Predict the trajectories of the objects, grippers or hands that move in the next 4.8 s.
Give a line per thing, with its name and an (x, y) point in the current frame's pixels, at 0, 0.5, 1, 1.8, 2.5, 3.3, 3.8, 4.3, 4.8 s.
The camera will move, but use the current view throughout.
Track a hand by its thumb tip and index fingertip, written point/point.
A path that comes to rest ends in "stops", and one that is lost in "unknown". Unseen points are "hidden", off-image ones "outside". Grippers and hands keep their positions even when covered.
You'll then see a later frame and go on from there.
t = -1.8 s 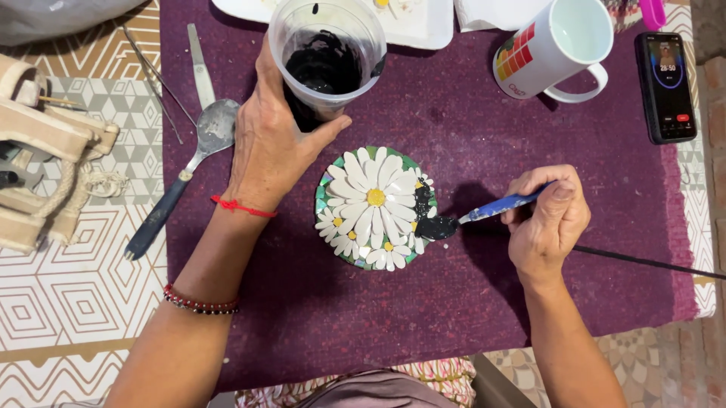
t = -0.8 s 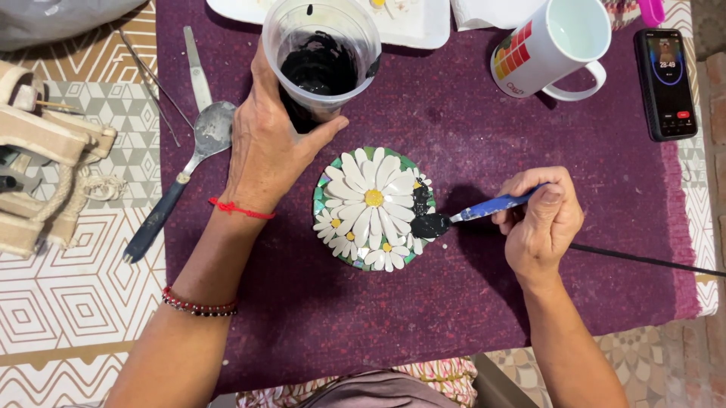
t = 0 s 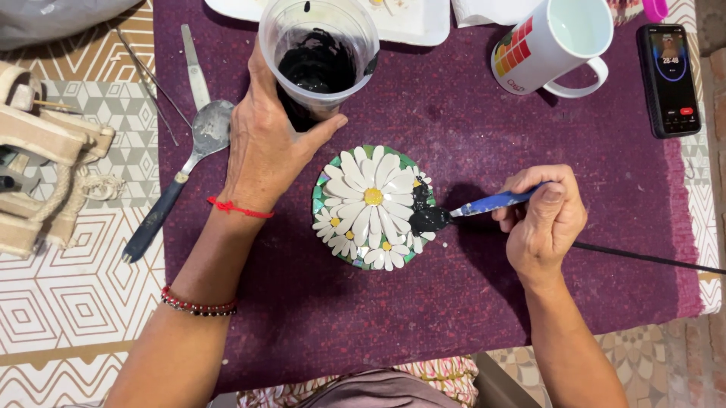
clear plastic cup of black grout: (318, 60) (315, 60) (311, 58) (299, 61) (298, 58) (306, 57) stops
small spoon with bright blue handle: (474, 207) (478, 206) (488, 204) (477, 215) (476, 220) (467, 222) (464, 219) (468, 218) (472, 215)
right hand: (557, 188)/(520, 187) (564, 187)/(526, 186) (574, 183)/(530, 185) (549, 185)/(509, 195) (550, 191)/(510, 199) (532, 193)/(501, 201) (532, 187)/(501, 196) (542, 186)/(509, 193) (551, 189)/(514, 194)

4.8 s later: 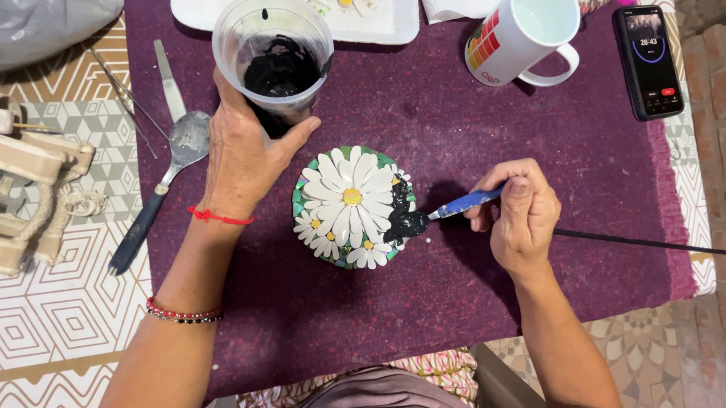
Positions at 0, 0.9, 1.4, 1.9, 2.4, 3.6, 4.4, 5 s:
small spoon with bright blue handle: (448, 210) (461, 203) (455, 205) (473, 216) (452, 228) (444, 235) (445, 227) (448, 227)
right hand: (520, 180)/(489, 187) (538, 171)/(504, 178) (520, 169)/(494, 181) (523, 203)/(518, 203) (498, 218)/(484, 217) (488, 229)/(477, 223) (497, 220)/(480, 220) (498, 215)/(481, 217)

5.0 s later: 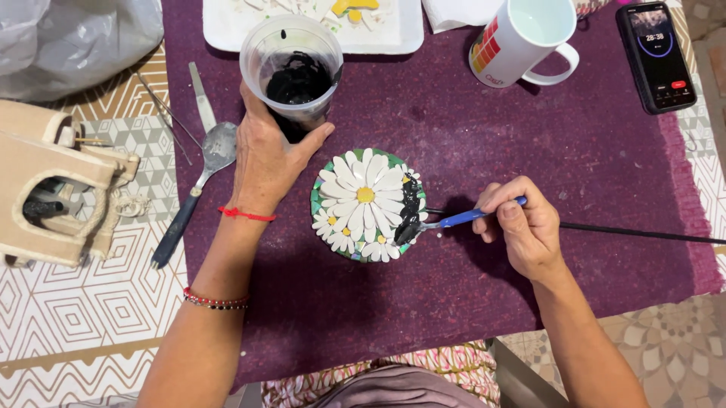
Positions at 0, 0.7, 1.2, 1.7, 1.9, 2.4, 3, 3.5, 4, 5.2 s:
clear plastic cup of black grout: (293, 75) (291, 75) (284, 78) (291, 76) (292, 76) (292, 76) (291, 76) (300, 72) (305, 74) (307, 74)
small spoon with bright blue handle: (456, 220) (446, 222) (446, 224) (453, 232) (456, 247) (458, 261) (459, 264) (461, 269) (444, 272) (434, 278)
right hand: (503, 207)/(488, 210) (493, 211)/(478, 214) (499, 212)/(477, 218) (511, 229)/(486, 231) (515, 260)/(485, 251) (507, 287)/(486, 270) (508, 296)/(492, 278) (506, 281)/(492, 288) (475, 321)/(472, 296) (464, 339)/(460, 305)

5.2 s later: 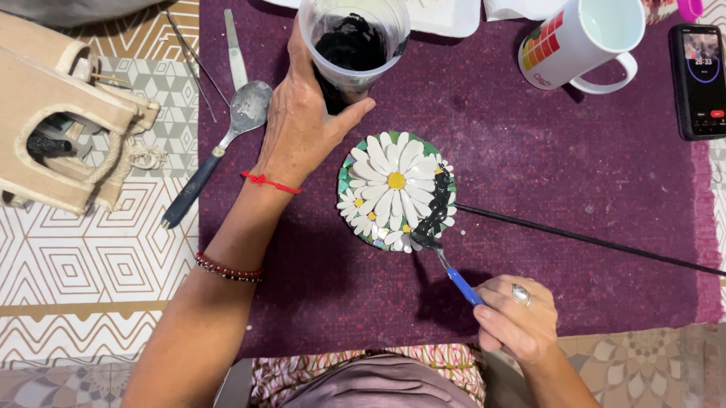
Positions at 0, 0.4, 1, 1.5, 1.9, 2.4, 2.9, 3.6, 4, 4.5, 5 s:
clear plastic cup of black grout: (353, 45) (352, 44) (353, 44) (374, 63) (370, 71) (350, 45) (355, 36) stops
small spoon with bright blue handle: (456, 278) (457, 277) (460, 277) (523, 211) (399, 90) (382, 56) stops
round daisy mosaic on a black rod: (396, 190) (396, 190) (396, 190) (396, 190) (396, 190) (396, 190) (396, 190) (396, 190) (386, 188) (394, 175) (402, 175)
large yellow tile shard: outside outside outside outside outside outside outside (448, 278) (362, 286) (377, 274) (395, 304)
left hand: (371, 106)/(299, 14) (369, 109)/(296, 12) (370, 109)/(296, 12) (382, 114)/(318, 9) (370, 122)/(321, 16) (366, 110)/(280, 2) (380, 112)/(248, 21) (406, 281)/(402, 263) (330, 284)/(333, 267) (335, 266)/(333, 258) (338, 291)/(326, 240)
right hand: (485, 343)/(484, 309) (485, 340)/(483, 305) (491, 342)/(486, 307) (603, 204)/(580, 209) (440, 86)/(426, 76) outside outside (488, 239)/(476, 214) (498, 219)/(492, 205) (502, 213)/(494, 206) (491, 213)/(490, 207)

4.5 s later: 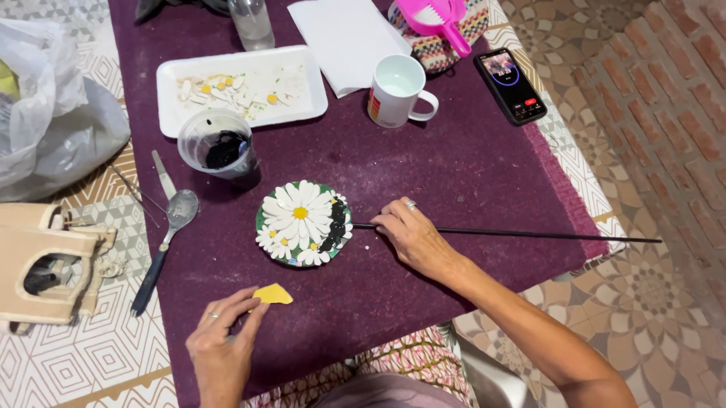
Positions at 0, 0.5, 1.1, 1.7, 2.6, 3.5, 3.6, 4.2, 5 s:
clear plastic cup of black grout: (220, 147) (220, 147) (220, 147) (220, 147) (220, 147) (219, 148) (218, 146) (242, 173) (246, 164)
small spoon with bright blue handle: (243, 150) (243, 150) (243, 150) (243, 150) (243, 150) (239, 144) (239, 143) (243, 162) (252, 171)
round daisy mosaic on a black rod: (303, 223) (316, 220) (327, 216) (328, 218) (326, 230) (309, 235) stops
large yellow tile shard: (272, 295) (241, 298) (241, 298) (255, 274) hidden hidden hidden hidden hidden
left hand: (264, 305)/(261, 300) (273, 325)/(249, 287) (254, 276)/(255, 266) (293, 268)/(286, 266) (284, 274)/(289, 262) (267, 184)/(176, 143) (265, 167)/(189, 135) (248, 167)/(211, 149) (257, 168)/(211, 145)
right hand: (382, 224)/(374, 221) (383, 227)/(380, 223) (393, 222)/(388, 218) (393, 223)/(390, 219) (389, 229)/(384, 224) (235, 167)/(235, 138) (232, 152)/(235, 136) (234, 159)/(229, 148) (278, 170)/(261, 160)

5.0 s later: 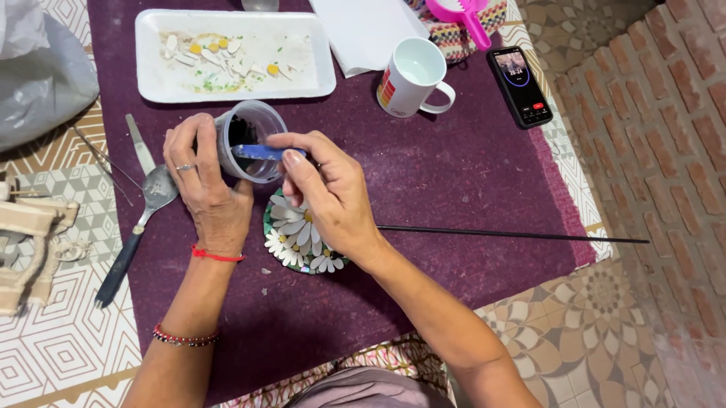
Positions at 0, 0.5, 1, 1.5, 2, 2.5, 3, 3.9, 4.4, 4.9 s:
clear plastic cup of black grout: (246, 143) (230, 136) (231, 130) (242, 133) stops
small spoon with bright blue handle: (255, 152) (300, 139) (392, 230) (388, 265) (386, 272) (385, 275) (381, 278) (388, 273) (394, 277) (390, 281)
left hand: (255, 148)/(208, 117) (257, 160)/(182, 115) (270, 158)/(177, 117) (278, 160)/(189, 116) stops
right hand: (291, 156)/(271, 141) (359, 140)/(340, 132) (425, 222)/(420, 224) (423, 276)/(412, 263) (422, 288)/(412, 277) (420, 294)/(413, 284) (415, 292)/(406, 283) (426, 291)/(417, 281) (432, 297)/(423, 285) (427, 301)/(419, 290)

